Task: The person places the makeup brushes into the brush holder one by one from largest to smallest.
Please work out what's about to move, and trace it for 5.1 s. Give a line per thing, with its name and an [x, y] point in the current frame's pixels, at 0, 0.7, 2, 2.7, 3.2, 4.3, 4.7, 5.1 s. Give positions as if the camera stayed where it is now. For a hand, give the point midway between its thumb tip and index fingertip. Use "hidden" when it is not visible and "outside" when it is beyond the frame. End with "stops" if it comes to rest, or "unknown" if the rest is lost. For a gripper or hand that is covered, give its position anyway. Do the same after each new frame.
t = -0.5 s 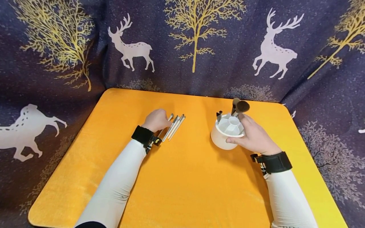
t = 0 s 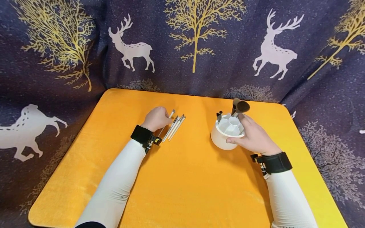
white makeup brush with gray-brown tip: [167, 122] [170, 118] [180, 113] [186, 112] [193, 113] [213, 112] stops
left hand: [167, 121] [170, 116] [180, 111] [187, 111] [193, 112] [214, 111] stops

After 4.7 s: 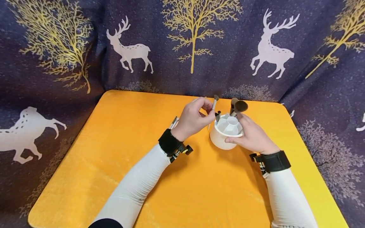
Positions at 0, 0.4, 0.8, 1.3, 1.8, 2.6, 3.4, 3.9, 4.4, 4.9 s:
white makeup brush with gray-brown tip: [212, 113] [214, 111] [215, 110] [218, 110] [220, 113] [223, 118] [224, 129] stops
left hand: [213, 111] [213, 110] [215, 109] [217, 108] [220, 111] [222, 115] [216, 110] [206, 105] [195, 100] [186, 100]

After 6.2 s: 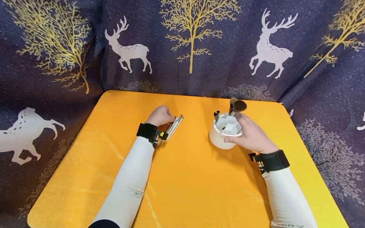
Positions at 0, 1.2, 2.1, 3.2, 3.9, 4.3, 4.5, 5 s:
thin white makeup brush with dark tip: [169, 128] [168, 129] [167, 127] [168, 124] [172, 120] [177, 115] [178, 115] [182, 113]
left hand: [170, 120] [170, 123] [170, 123] [171, 121] [174, 116] [180, 111] [181, 110] [183, 107]

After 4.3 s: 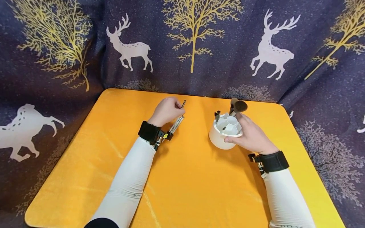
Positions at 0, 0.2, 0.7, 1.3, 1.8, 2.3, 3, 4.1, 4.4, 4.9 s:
thin white makeup brush with dark tip: [179, 115] [180, 114] [183, 112] [188, 112] [193, 112] [199, 113] [207, 114] [215, 117] [216, 118] [219, 121]
left hand: [181, 111] [182, 110] [185, 107] [189, 105] [194, 106] [200, 107] [207, 109] [212, 112] [214, 113] [216, 116]

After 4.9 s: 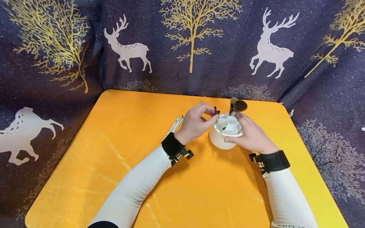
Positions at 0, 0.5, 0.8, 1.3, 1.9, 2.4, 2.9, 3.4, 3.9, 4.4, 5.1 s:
thin white makeup brush with dark tip: [218, 120] [222, 125] [224, 129] stops
left hand: [216, 116] [220, 119] [218, 116] [214, 112] [208, 108] [204, 106] [199, 105] [189, 103] [180, 106] [175, 112] [171, 120]

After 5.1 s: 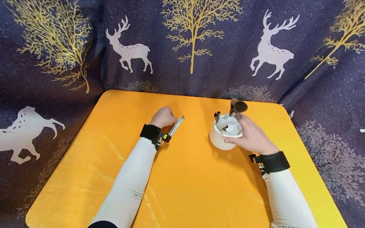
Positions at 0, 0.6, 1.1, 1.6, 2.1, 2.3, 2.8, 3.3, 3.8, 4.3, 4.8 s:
small makeup brush with white tip: [173, 128] [173, 128] [172, 130] [172, 130] [172, 129] [172, 129] [173, 124] [175, 121] [178, 116] [181, 112] [182, 109]
left hand: [172, 121] [172, 124] [172, 125] [173, 125] [174, 125] [174, 125] [173, 120] [176, 115] [178, 111] [182, 105] [182, 103]

